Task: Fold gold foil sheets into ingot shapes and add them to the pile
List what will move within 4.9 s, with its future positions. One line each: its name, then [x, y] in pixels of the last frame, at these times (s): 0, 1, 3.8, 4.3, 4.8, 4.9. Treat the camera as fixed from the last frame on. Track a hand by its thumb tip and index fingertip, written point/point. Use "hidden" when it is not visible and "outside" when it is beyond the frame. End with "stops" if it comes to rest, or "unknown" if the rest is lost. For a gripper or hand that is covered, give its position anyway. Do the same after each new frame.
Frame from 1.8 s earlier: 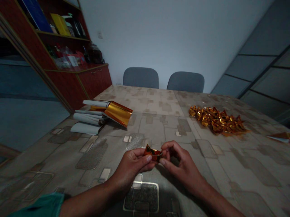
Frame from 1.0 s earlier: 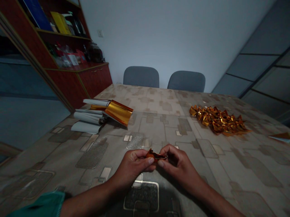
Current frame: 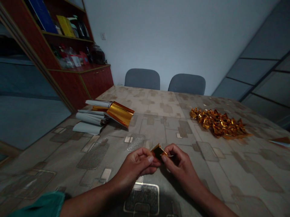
folded gold foil ingot: [158, 152] [158, 158] [163, 168] [161, 167] stops
right hand: [162, 155]/[164, 159] [158, 165]/[164, 169] [165, 160]/[161, 169] [162, 158]/[158, 167] [161, 159]/[158, 167] [161, 159]/[160, 169]

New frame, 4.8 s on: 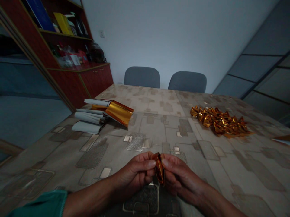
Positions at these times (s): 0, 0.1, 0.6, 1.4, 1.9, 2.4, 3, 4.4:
folded gold foil ingot: [159, 168] [159, 167] [157, 167] [157, 166] [157, 168] [157, 169] [156, 169] [158, 159]
left hand: [158, 162]/[157, 165] [157, 161]/[155, 161] [159, 163]/[152, 157] [160, 159]/[153, 159] [161, 164]/[154, 162] [162, 166]/[154, 163] [160, 164]/[154, 160] [158, 162]/[155, 153]
right hand: [161, 158]/[158, 167] [161, 159]/[159, 168] [160, 158]/[161, 169] [159, 158]/[162, 171] [160, 160]/[162, 172] [160, 161]/[161, 172] [159, 162]/[161, 169] [165, 151]/[166, 163]

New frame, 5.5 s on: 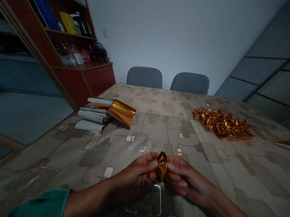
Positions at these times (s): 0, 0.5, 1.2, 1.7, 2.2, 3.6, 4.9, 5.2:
folded gold foil ingot: [162, 166] [162, 170] [159, 175] stops
left hand: [159, 163]/[160, 159] [159, 164]/[159, 163] [163, 168]/[157, 164] [162, 163]/[157, 163] [162, 166]/[156, 163] [161, 172]/[157, 163] stops
right hand: [167, 166]/[164, 170] [166, 169]/[164, 175] [162, 172]/[164, 178] [163, 170]/[167, 175] [163, 169]/[168, 175] [162, 170]/[166, 175] [163, 171]/[162, 176] [162, 170]/[162, 175]

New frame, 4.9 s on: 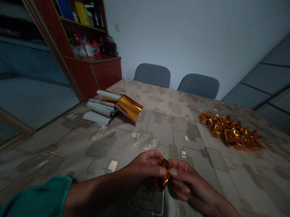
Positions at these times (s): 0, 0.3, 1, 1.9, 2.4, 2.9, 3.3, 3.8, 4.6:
folded gold foil ingot: [165, 174] [165, 174] [166, 170] [166, 171] [168, 172] [166, 175] [168, 167] [167, 171] [165, 174]
left hand: [169, 171]/[163, 164] [166, 172]/[162, 163] [165, 167]/[166, 165] [166, 166]/[164, 164] [166, 167]/[165, 164] [169, 171]/[162, 165] [166, 164]/[164, 159] [166, 165]/[162, 160] [168, 173]/[161, 163]
right hand: [169, 172]/[167, 177] [168, 170]/[167, 176] [171, 169]/[167, 173] [171, 170]/[167, 173] [172, 169]/[172, 175] [170, 173]/[172, 179] [174, 162]/[170, 169] [173, 160]/[171, 161] [163, 170]/[170, 168]

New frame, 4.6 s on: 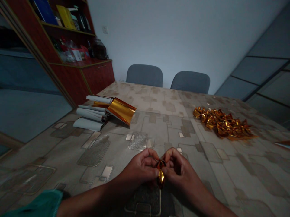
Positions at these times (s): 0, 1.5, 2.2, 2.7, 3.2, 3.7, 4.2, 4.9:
folded gold foil ingot: [161, 173] [159, 172] [159, 173] [159, 172] [161, 170] [165, 169] [164, 167] [167, 173]
left hand: [163, 172]/[157, 163] [162, 162]/[157, 163] [163, 173]/[158, 162] [161, 171]/[158, 161] [159, 167]/[159, 160] [162, 178]/[163, 152] [164, 174]/[157, 158] [164, 175]/[160, 164]
right hand: [158, 169]/[165, 167] [164, 167]/[164, 162] [166, 167]/[163, 159] [165, 166]/[164, 159] [167, 166]/[165, 157] [168, 158]/[165, 153] [167, 158]/[164, 160] [164, 169]/[164, 164]

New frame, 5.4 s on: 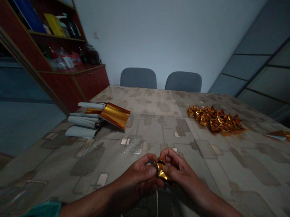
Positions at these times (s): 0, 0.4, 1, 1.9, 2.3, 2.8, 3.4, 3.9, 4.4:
folded gold foil ingot: [163, 172] [163, 174] [160, 170] [157, 164] [157, 164] [157, 164] [155, 155] [163, 142] [197, 122]
left hand: [157, 168]/[157, 163] [156, 170]/[158, 163] [154, 165]/[156, 160] [153, 161]/[153, 155] [153, 162]/[154, 154] [155, 170]/[155, 155] [156, 158]/[149, 148] [154, 155]/[150, 145] [156, 160]/[154, 154]
right hand: [158, 166]/[163, 166] [161, 172]/[162, 167] [164, 159]/[162, 162] [163, 159]/[159, 158] [161, 164]/[157, 157] [161, 164]/[159, 157] [150, 165]/[151, 154] [167, 146]/[164, 145] [197, 122]/[197, 122]

